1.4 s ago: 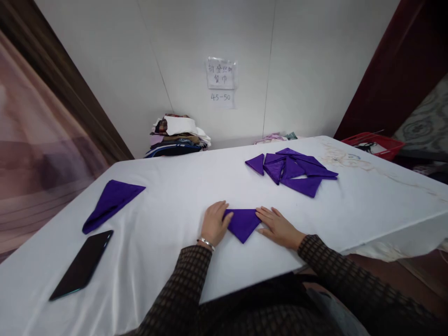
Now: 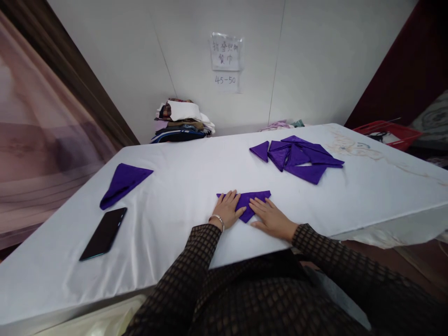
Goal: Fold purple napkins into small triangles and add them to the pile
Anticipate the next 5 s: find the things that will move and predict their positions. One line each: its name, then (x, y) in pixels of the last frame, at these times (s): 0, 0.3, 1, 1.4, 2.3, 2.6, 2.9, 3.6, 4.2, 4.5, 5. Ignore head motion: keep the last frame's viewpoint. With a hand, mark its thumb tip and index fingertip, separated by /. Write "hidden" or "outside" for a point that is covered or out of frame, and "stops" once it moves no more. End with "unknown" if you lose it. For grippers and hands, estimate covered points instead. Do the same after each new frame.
purple cloth napkin: (247, 203) (248, 203) (246, 204) (245, 204) (243, 199) (244, 198) (243, 197) (241, 199) (243, 199) (260, 180) (273, 173)
right hand: (252, 225)/(247, 205) (261, 217)/(256, 200) (265, 207)/(259, 197) (265, 205)/(258, 197) (265, 196)/(260, 194) (257, 205)/(250, 193) (256, 222)/(249, 205) (245, 197)/(247, 189) (246, 199)/(240, 192) (266, 180)/(262, 168) (281, 182)/(272, 177)

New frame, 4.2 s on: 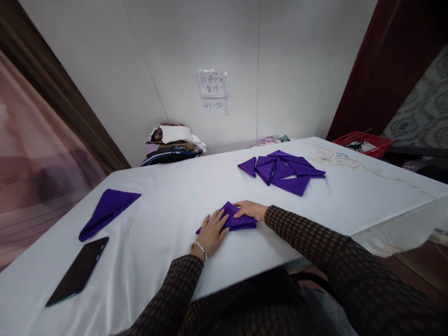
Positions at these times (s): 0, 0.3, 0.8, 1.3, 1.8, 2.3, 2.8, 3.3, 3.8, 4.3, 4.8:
purple cloth napkin: (231, 217) (248, 196) (261, 188) (262, 189) stops
left hand: (227, 228)/(230, 215) (223, 225)/(221, 210) (224, 226)/(222, 215) (223, 226)/(222, 217) stops
right hand: (234, 218)/(228, 210) (254, 196)/(249, 184) (270, 197)/(261, 192) (272, 194)/(263, 191) (275, 197)/(267, 194) (262, 211)/(252, 199) (288, 195)/(281, 190) (286, 198)/(281, 196) (295, 196)/(289, 192) (289, 197)/(283, 195) (273, 198)/(268, 191)

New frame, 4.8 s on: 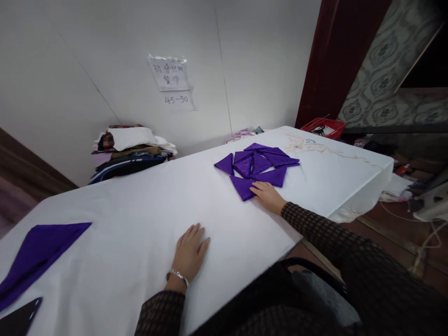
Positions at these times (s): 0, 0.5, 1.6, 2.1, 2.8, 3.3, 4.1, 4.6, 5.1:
purple cloth napkin: (38, 254) (38, 254) (38, 254) (38, 254) (77, 230) (189, 232) (155, 250) (153, 250) (180, 260)
left hand: (206, 240)/(205, 229) (206, 240)/(204, 230) (201, 243)/(204, 232) (105, 232)/(91, 228) (98, 235)/(103, 234) (195, 248)/(188, 253) (170, 261)/(165, 249) (117, 253)/(124, 268) (138, 268)/(142, 285)
right hand: (255, 195)/(249, 189) (246, 199)/(242, 192) (212, 235)/(203, 225) (205, 255)/(194, 253) (210, 253)/(196, 247) (207, 222)/(207, 203) (206, 233)/(200, 227) (200, 249)/(196, 250) (233, 238)/(224, 242)

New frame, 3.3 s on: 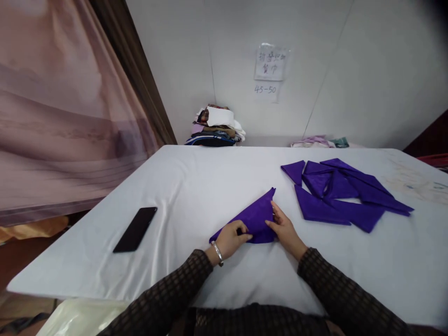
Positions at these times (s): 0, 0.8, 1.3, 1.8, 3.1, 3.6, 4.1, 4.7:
purple cloth napkin: (253, 221) (225, 220) (226, 221) (241, 241) (268, 286) (266, 327) (235, 234) (248, 211)
left hand: (251, 237)/(245, 237) (229, 234)/(227, 221) (203, 207)/(202, 219) (208, 224)/(206, 237) (266, 307)/(270, 310) (235, 251)/(240, 249) (186, 148)/(181, 169) unknown
right hand: (266, 220)/(269, 201) (263, 229)/(258, 219) (254, 240)/(250, 238) (288, 250)/(278, 248) outside/(277, 326) (262, 305)/(243, 234) (275, 239)/(270, 233) (324, 216)/(316, 209)

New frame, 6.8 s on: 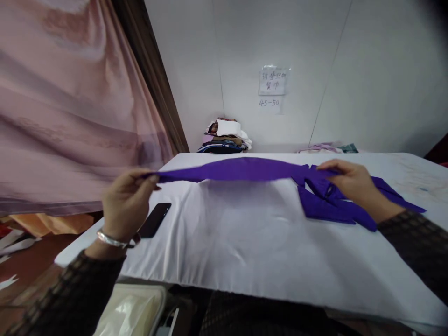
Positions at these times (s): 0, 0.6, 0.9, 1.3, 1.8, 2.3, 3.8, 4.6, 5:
purple cloth napkin: (242, 170) (241, 234) (240, 227) (233, 225) (232, 225) (234, 222) (246, 211) (245, 212) (240, 211)
left hand: (158, 177)/(155, 174) (183, 236)/(183, 238) (189, 210)/(185, 216) (187, 207)/(186, 212) (189, 208)/(183, 208) (191, 203)/(188, 205) (217, 206)/(205, 200) (212, 202)/(200, 197) (210, 202)/(197, 197)
right hand: (322, 173)/(319, 169) (320, 231)/(317, 228) (285, 192)/(287, 193) (273, 189)/(272, 188) (272, 189)/(274, 184) (275, 188)/(276, 189) (270, 239)/(264, 221) (272, 235)/(269, 219) (273, 231)/(271, 216)

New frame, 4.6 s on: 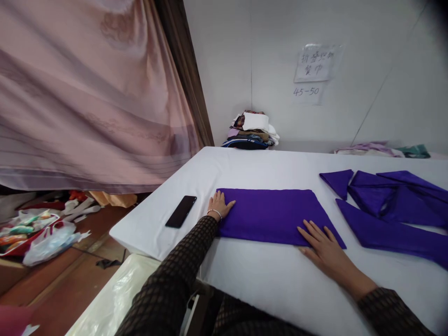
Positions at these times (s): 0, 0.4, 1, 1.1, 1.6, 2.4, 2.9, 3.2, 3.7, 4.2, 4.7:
purple cloth napkin: (270, 217) (264, 215) (259, 213) (259, 213) (260, 212) (263, 213) (263, 214) (260, 215) (265, 201) stops
left hand: (235, 201)/(223, 193) (233, 200)/(221, 193) (232, 200)/(220, 192) (232, 200)/(220, 192) (232, 200)/(220, 192) (266, 244)/(260, 221) (220, 202)/(215, 196) (222, 193)/(219, 192) (233, 178)/(229, 173) (233, 208)/(226, 197) (220, 203)/(216, 197)
right hand: (300, 248)/(297, 229) (301, 244)/(300, 226) (285, 200)/(288, 190) (292, 197)/(296, 189) (295, 199)/(301, 191) (278, 231)/(278, 213) (303, 204)/(302, 192) (300, 194)/(297, 187) (297, 186)/(297, 178) (308, 231)/(307, 215) (295, 234)/(294, 218)

